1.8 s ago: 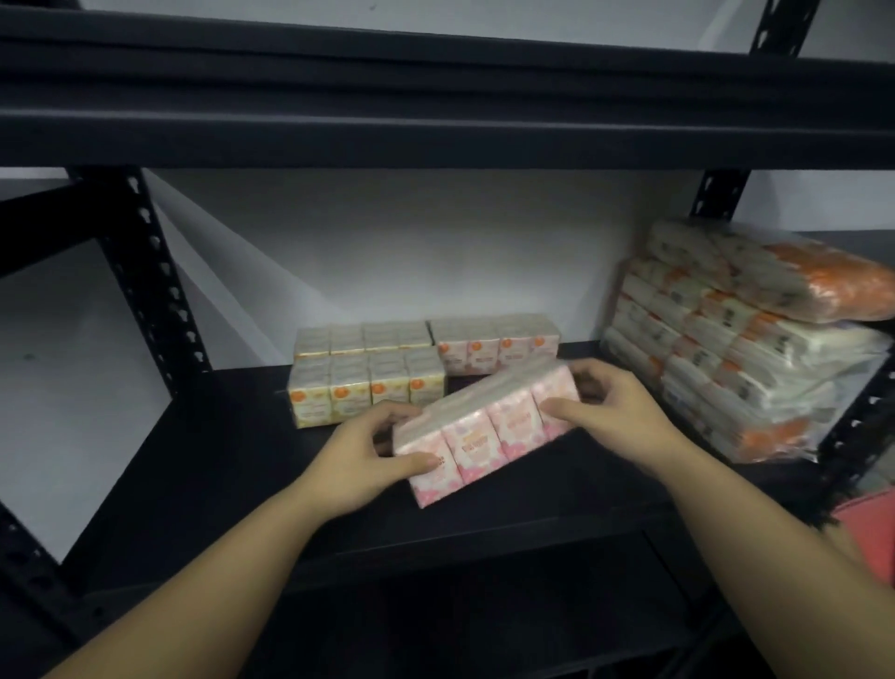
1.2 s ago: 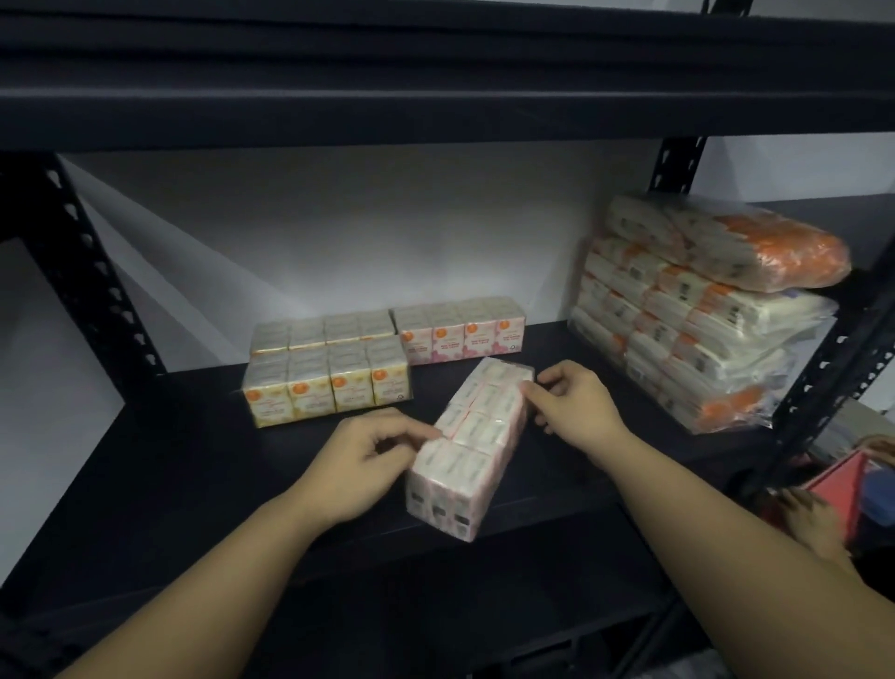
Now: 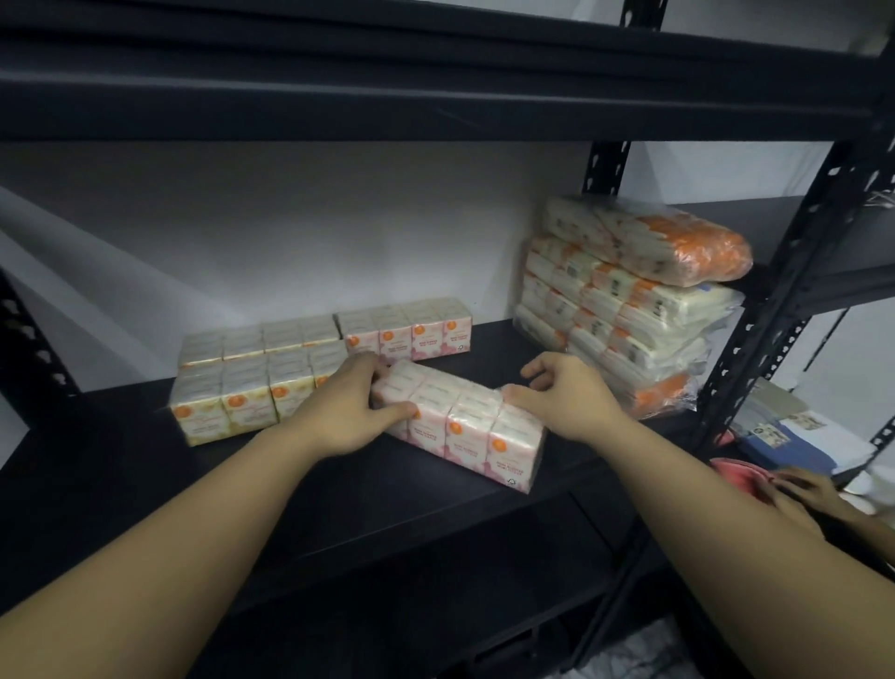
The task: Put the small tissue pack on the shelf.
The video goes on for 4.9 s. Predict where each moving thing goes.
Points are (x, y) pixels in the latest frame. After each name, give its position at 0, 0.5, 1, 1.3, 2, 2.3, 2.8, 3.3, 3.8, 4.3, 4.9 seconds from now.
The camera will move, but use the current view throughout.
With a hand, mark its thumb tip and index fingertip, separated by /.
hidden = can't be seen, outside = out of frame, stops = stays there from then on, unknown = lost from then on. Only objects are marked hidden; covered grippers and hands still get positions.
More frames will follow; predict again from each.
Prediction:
pink tissue multipack: (457, 424) (449, 408) (449, 391) (428, 366) (421, 359) stops
left hand: (414, 406)/(397, 374) (396, 416)/(398, 380) (357, 467)/(348, 435) (357, 466)/(347, 436) (355, 464)/(344, 436) (306, 419)/(290, 370) (306, 416)/(292, 366) (286, 382)/(229, 333) (283, 387)/(232, 343) (290, 381)/(238, 341) (314, 453)/(269, 397)
right hand: (498, 386)/(521, 375) (484, 410)/(472, 367) (414, 418)/(421, 361) (395, 390)/(399, 339) (383, 380)/(389, 331) (387, 383)/(392, 333) (388, 384)/(388, 335) (382, 353)/(412, 313) (380, 357)/(417, 312) (373, 362)/(418, 313) (357, 434)/(374, 387)

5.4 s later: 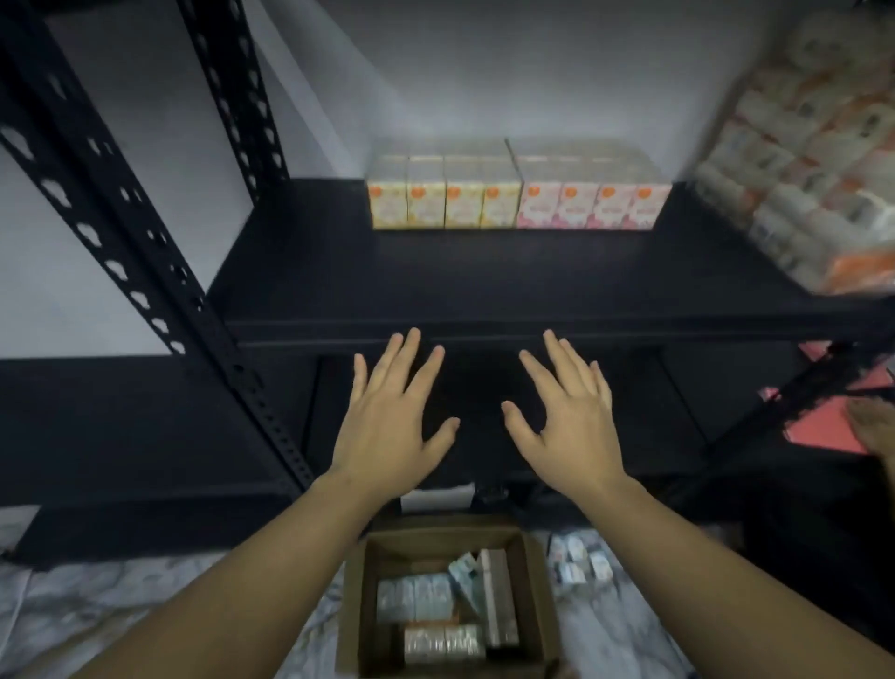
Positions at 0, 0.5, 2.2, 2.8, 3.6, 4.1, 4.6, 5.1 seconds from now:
yellow tissue multipack: (443, 643) (443, 643) (434, 648) (422, 586) (434, 449) (469, 291) (495, 237) (464, 242)
pink tissue multipack: (498, 598) (498, 598) (481, 610) (493, 578) (581, 473) (639, 308) (657, 233) (638, 228)
left hand: (460, 416)/(440, 344) (440, 568)/(422, 544) (433, 657)/(416, 633) (423, 627)/(398, 587) (402, 525)/(374, 440) (438, 357)/(403, 265) (481, 288)/(438, 215) (447, 284)/(417, 233)
right hand: (507, 402)/(522, 353) (508, 560)/(516, 549) (476, 614)/(494, 586) (491, 580)/(503, 550) (578, 471)/(609, 427) (623, 307)/(666, 251) (635, 219)/(645, 177) (619, 218)/(626, 183)

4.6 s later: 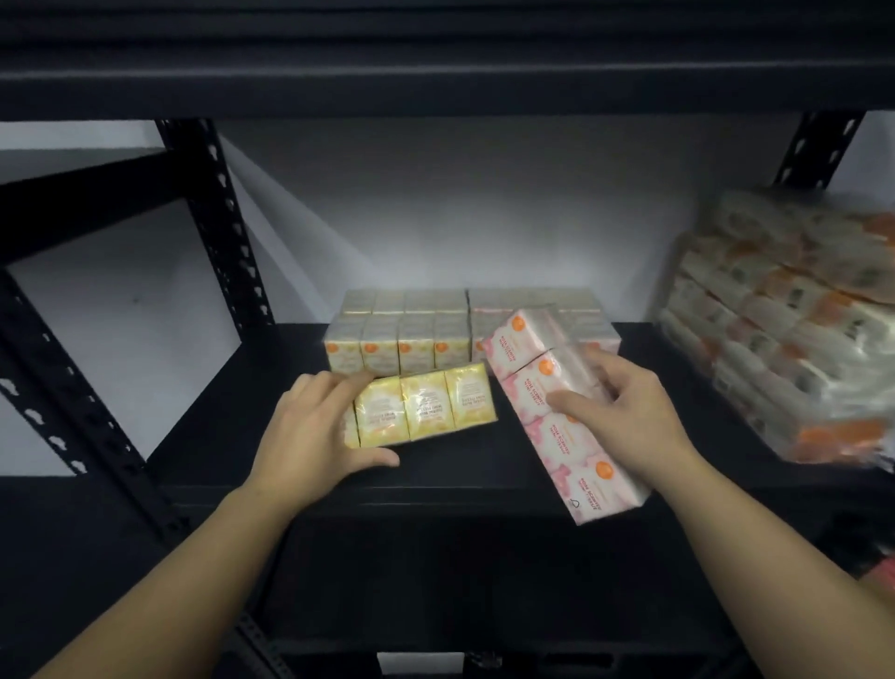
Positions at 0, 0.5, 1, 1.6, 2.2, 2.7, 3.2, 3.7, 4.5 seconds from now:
yellow tissue multipack: (415, 406) (394, 405) (350, 403) (362, 397) (363, 399) (364, 399) (355, 405) (401, 363) (394, 408)
pink tissue multipack: (564, 416) (547, 409) (485, 408) (565, 406) (556, 389) (555, 380) stops
left hand: (399, 458)/(370, 379) (377, 446)/(353, 393) (391, 405)/(384, 359) (427, 384)/(409, 353) (428, 388)/(406, 356) (427, 389)/(405, 356) (416, 417)/(398, 356) (400, 345)/(384, 289) (320, 411)/(324, 378)
right hand: (550, 394)/(562, 350) (537, 391)/(546, 354) (470, 411)/(482, 352) (547, 411)/(528, 357) (529, 387)/(526, 350) (534, 380)/(530, 349) (482, 383)/(496, 352) (389, 411)/(406, 352) (406, 422)/(416, 372)

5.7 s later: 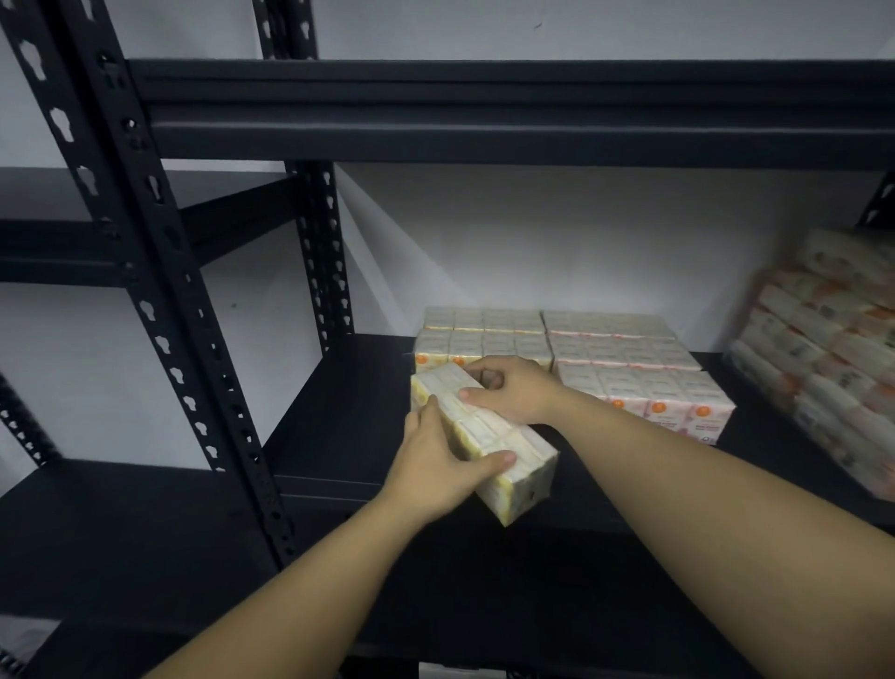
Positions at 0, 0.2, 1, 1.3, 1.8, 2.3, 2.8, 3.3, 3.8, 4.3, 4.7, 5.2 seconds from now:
yellow tissue multipack: (482, 441) (480, 440) (465, 436) (477, 428) (482, 402) (481, 390) stops
pink tissue multipack: (646, 399) (646, 399) (646, 399) (646, 399) (642, 399) (640, 400) (636, 401) (638, 403) (569, 387) stops
left hand: (514, 457)/(458, 396) (462, 450)/(410, 391) (438, 447)/(430, 401) (475, 441)/(470, 384) (504, 409)/(497, 355) (504, 395)/(497, 347) (504, 396)/(499, 347) (511, 404)/(493, 345) (512, 602)/(501, 524) outside outside outside
right hand: (458, 390)/(458, 375) (476, 398)/(475, 363) (482, 410)/(490, 385) (527, 406)/(537, 376) (585, 413)/(596, 357) (589, 410)/(594, 357) (584, 406)/(592, 353) (582, 406)/(605, 354) (581, 593)/(591, 544) outside outside outside

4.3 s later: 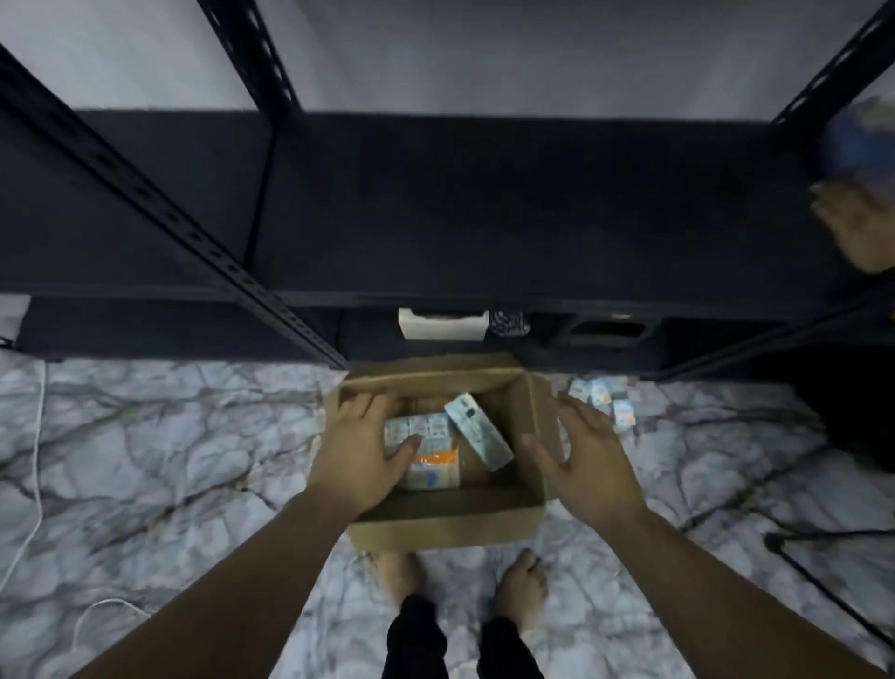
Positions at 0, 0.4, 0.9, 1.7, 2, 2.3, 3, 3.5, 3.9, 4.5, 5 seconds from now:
blue tissue multipack: (417, 431) (417, 431) (411, 431) (387, 442) (368, 464) (379, 489) hidden hidden hidden hidden hidden
blue tissue multipack: (478, 430) (478, 430) (464, 414) (484, 433) (529, 446) (651, 455) hidden hidden hidden hidden hidden
left hand: (419, 433)/(397, 400) (422, 452)/(410, 420) (432, 441)/(425, 407) (420, 457)/(402, 407) (427, 491)/(390, 405) (461, 537)/(388, 387) unknown
right hand: (526, 432)/(545, 408) (462, 441)/(485, 421) (457, 435)/(478, 400) (465, 431)/(493, 388) (504, 443)/(546, 371) (606, 462)/(690, 339) unknown

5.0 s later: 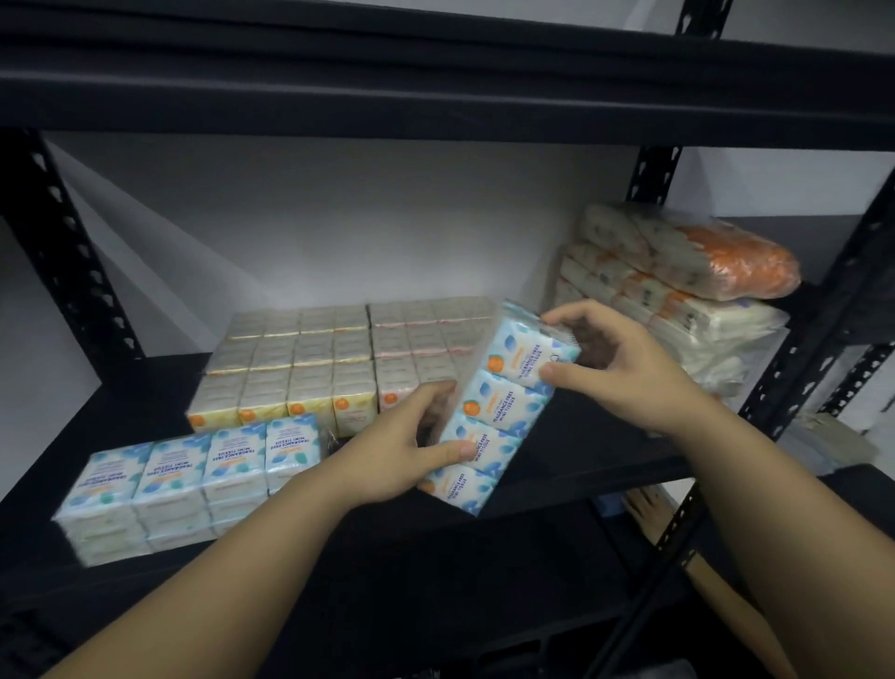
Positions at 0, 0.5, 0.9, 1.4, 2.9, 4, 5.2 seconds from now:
blue tissue multipack: (193, 487) (193, 487) (193, 487) (198, 488) (213, 493) (274, 455) (272, 452)
blue tissue multipack: (496, 407) (493, 443) (479, 446) (459, 434) (467, 432) (460, 434) (467, 433)
left hand: (474, 449)/(461, 385) (483, 460)/(465, 385) (407, 462)/(396, 393) (351, 467)/(343, 421) (132, 477)/(120, 470) (237, 473)/(170, 409) (309, 450)/(311, 415)
right hand: (541, 369)/(545, 328) (536, 464)/(548, 401) (470, 467)/(477, 395) (443, 451)/(449, 396) (291, 457)/(304, 441) (388, 465)/(421, 380) (399, 448)/(417, 397)

